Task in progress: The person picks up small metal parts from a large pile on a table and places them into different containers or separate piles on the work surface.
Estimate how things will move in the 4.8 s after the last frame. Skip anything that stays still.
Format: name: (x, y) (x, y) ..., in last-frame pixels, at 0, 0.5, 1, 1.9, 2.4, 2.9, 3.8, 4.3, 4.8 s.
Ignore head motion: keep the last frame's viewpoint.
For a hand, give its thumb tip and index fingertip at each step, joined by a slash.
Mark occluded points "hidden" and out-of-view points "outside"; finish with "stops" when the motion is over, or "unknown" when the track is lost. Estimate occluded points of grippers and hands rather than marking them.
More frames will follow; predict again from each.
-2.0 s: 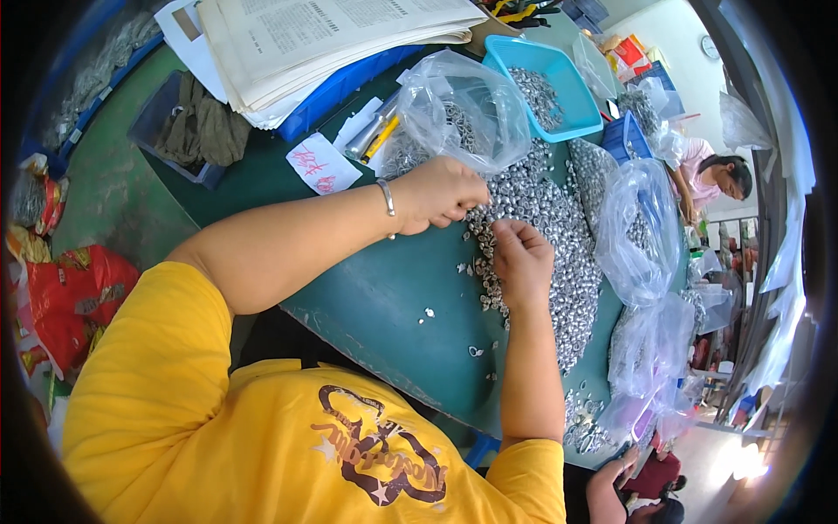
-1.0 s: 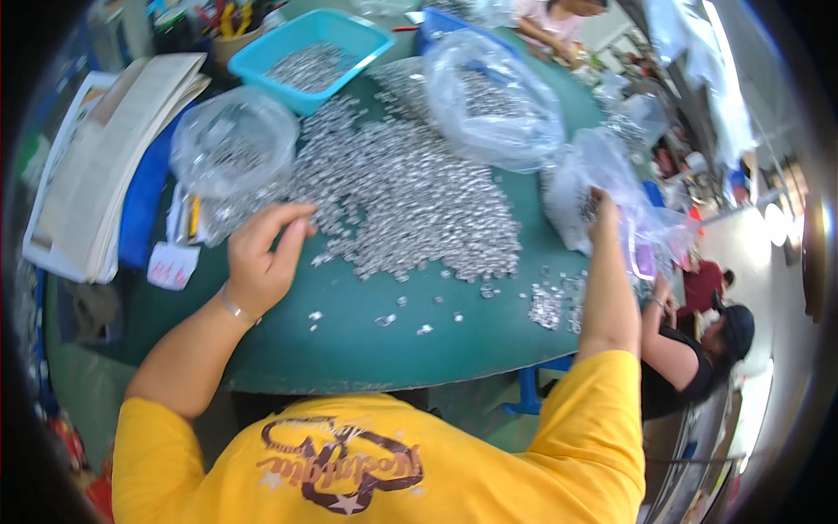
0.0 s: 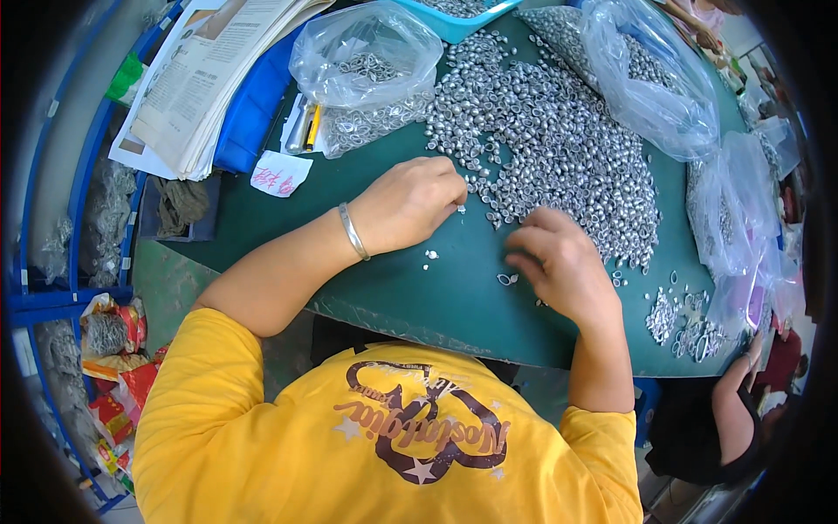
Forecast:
left hand: (451, 207)/(454, 203) (459, 213)/(463, 206) (427, 258)/(435, 247) (546, 268)/(561, 260) (545, 275)/(552, 267) (588, 295)/(604, 292) (503, 252)/(528, 220) (453, 265)/(475, 213) (502, 168)/(506, 166)
right hand: (520, 257)/(522, 246) (546, 267)/(545, 258) (565, 277)/(559, 269) (580, 298)/(584, 290) (573, 259)/(573, 252) (604, 257)/(581, 252) (542, 249)/(565, 204) (472, 305)/(479, 245) (523, 199)/(524, 190)

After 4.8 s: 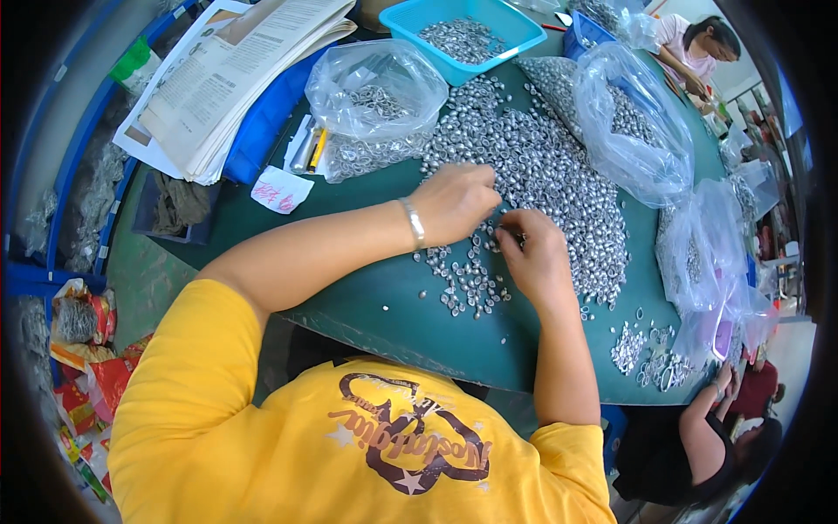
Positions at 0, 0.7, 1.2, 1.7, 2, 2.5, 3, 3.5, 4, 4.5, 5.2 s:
small silver metal cap: hidden hidden (475, 236) (490, 235) (536, 229) hidden hidden hidden hidden hidden hidden
left hand: (485, 206)/(489, 205) (483, 234)/(494, 234) (448, 170)/(456, 171) (438, 225)/(440, 219) (454, 224)/(453, 219) (474, 205)/(477, 215) (494, 250)/(504, 247) (427, 178)/(435, 175) (432, 254)/(435, 240) (432, 239)/(438, 219) (435, 285)/(445, 259)
right hand: (502, 235)/(503, 228) (508, 240)/(517, 225) (486, 240)/(488, 234) (493, 239)/(493, 231) (530, 229)/(530, 212) (501, 236)/(510, 226) (504, 223)/(479, 226) (674, 125)/(668, 111) (480, 300)/(473, 281) (468, 225)/(464, 209) (483, 274)/(484, 245)

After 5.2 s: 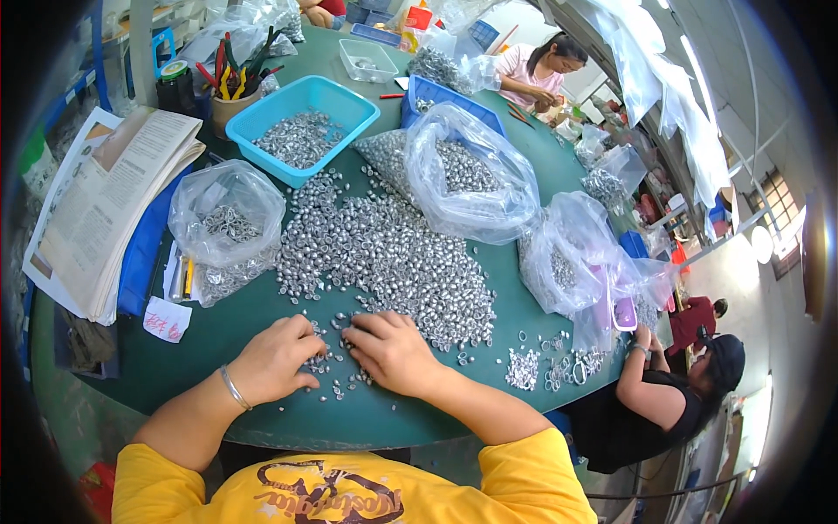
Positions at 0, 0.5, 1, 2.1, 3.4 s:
left hand: (318, 377)/(318, 353) (312, 343)/(312, 336) (317, 339)/(318, 336) (313, 333)/(313, 329) (319, 361)/(322, 340)
right hand: (357, 356)/(349, 332) (358, 407)/(345, 365) (378, 336)/(373, 329) (384, 320)/(380, 310) (337, 358)/(333, 322)

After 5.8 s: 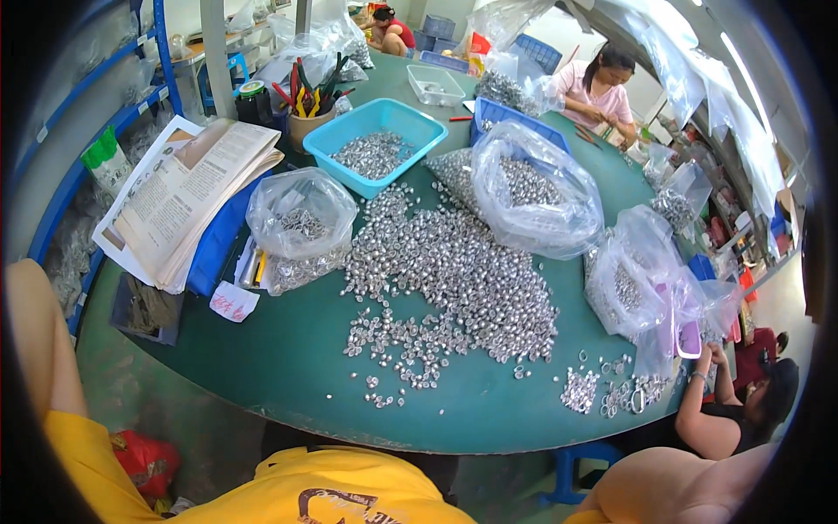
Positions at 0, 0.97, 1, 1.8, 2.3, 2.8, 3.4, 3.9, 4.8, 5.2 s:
left hand: (231, 352)/(240, 327) (329, 345)/(331, 340) (329, 343)/(330, 339) (322, 333)/(321, 333) (219, 317)/(221, 316) (139, 319)/(129, 330) (365, 327)/(370, 323) (366, 331)/(370, 326) outside/(469, 521) (449, 503)/(436, 491)
right hand: (693, 381)/(701, 355) (681, 378)/(690, 356) (679, 377)/(688, 354) (660, 366)/(669, 341) (483, 381)/(479, 359) (452, 368)/(457, 359) (462, 370)/(462, 357) (471, 309)/(471, 303) (480, 314)/(482, 311) (476, 313)/(476, 308)

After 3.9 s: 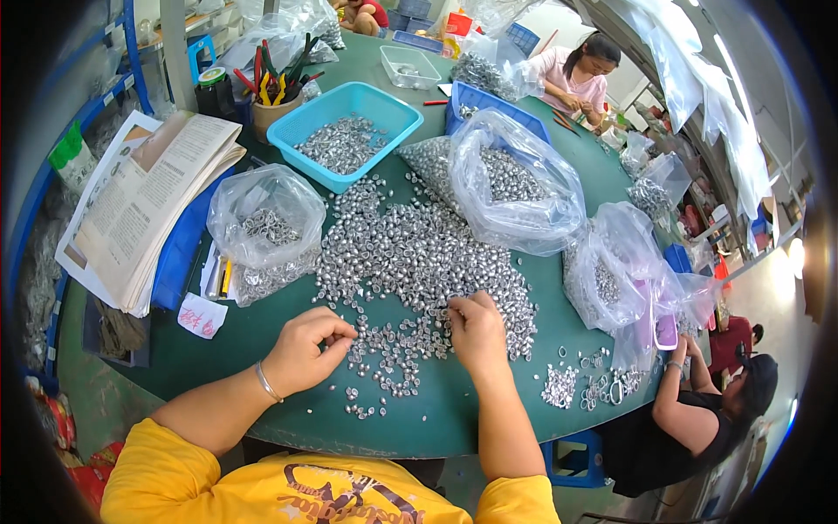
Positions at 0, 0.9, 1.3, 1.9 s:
left hand: (346, 340)/(350, 334) outside outside (359, 379)/(357, 377)

